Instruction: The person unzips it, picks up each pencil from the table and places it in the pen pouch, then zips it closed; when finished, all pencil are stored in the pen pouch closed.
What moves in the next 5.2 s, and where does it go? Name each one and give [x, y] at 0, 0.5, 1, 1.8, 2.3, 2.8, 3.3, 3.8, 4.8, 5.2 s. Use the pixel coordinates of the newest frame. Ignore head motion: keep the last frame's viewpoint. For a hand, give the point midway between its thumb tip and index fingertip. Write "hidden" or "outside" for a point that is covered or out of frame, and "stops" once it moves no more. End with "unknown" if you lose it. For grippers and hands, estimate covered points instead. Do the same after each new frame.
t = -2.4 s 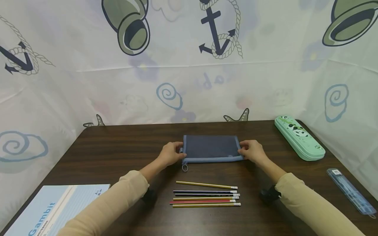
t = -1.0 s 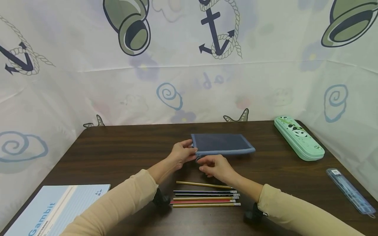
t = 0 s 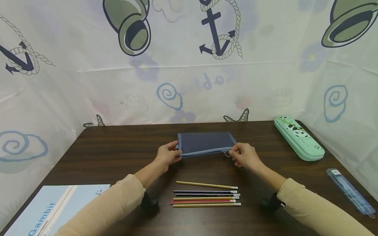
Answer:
blue mesh zipper pouch: [206, 144] [206, 147] [208, 146] [209, 142] [206, 142] [209, 144] [216, 144] [219, 144] stops
yellow pencil: [207, 185] [207, 185] [207, 185] [207, 185] [207, 185] [207, 185] [207, 185] [207, 185] [200, 179] [195, 159]
left hand: [175, 147] [173, 147] [174, 146] [201, 154] [203, 151] [208, 153] [207, 159] [199, 175] [189, 179] [189, 163]
right hand: [225, 153] [237, 150] [231, 147] [228, 146] [229, 142] [211, 144] [219, 140] stops

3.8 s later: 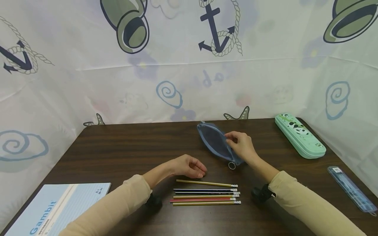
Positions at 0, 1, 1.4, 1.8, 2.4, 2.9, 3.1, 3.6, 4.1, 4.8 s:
yellow pencil: [207, 184] [200, 178] [195, 158] [206, 148] [216, 147] [216, 142] hidden hidden hidden hidden
left hand: [199, 173] [188, 178] [189, 161] [201, 148] [210, 144] [213, 146] [212, 146] [204, 177] [197, 188] [193, 184]
right hand: [221, 139] [221, 139] [221, 139] [218, 141] [215, 143] [214, 142] [215, 141] [220, 139] stops

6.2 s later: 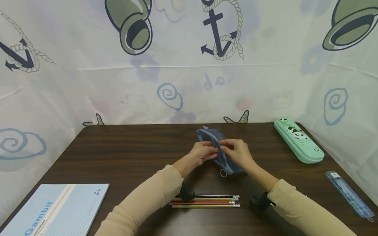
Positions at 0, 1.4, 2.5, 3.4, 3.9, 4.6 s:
black pencil: [207, 196] [207, 196] [199, 160] hidden hidden hidden
left hand: [209, 146] [197, 193] [193, 163] [211, 147] [213, 153] [199, 196]

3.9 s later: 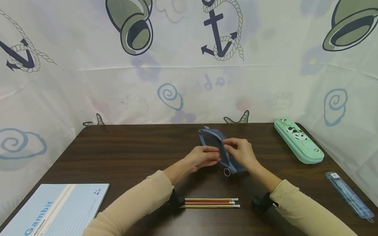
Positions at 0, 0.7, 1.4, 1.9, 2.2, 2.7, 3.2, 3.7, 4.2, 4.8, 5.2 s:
yellow pencil: [206, 199] [206, 199] [206, 194] [202, 189] [199, 174] [209, 150] [217, 152] hidden hidden hidden hidden
left hand: [213, 154] [199, 196] [195, 194] [190, 190] [192, 175] [204, 147] [211, 146] [212, 147] [205, 191] [199, 202] [199, 204]

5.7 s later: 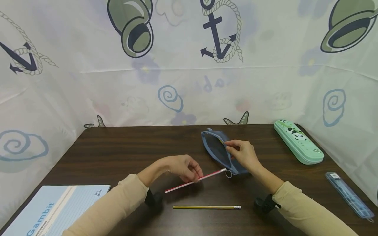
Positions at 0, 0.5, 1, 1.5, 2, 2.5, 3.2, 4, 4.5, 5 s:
red pencil: [196, 181] [209, 155] [218, 154] [221, 156] [223, 157] hidden hidden hidden hidden hidden
yellow pencil: [207, 207] [207, 207] [207, 207] [207, 207] [207, 207] [207, 207] [207, 207] [206, 201] [206, 159] [216, 153]
left hand: [195, 179] [204, 149] [211, 146] [214, 147] [215, 147] [216, 148] [203, 204] [198, 201] [203, 157] [211, 148]

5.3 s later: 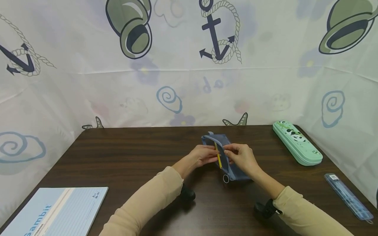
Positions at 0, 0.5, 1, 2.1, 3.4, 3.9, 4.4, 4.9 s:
left hand: [213, 149] [215, 151] [213, 148] [196, 155] [192, 160] [188, 147] [234, 176] [240, 179]
right hand: [219, 150] [218, 151] [220, 150] [234, 160] [250, 163] [245, 160] [242, 158] [241, 158]

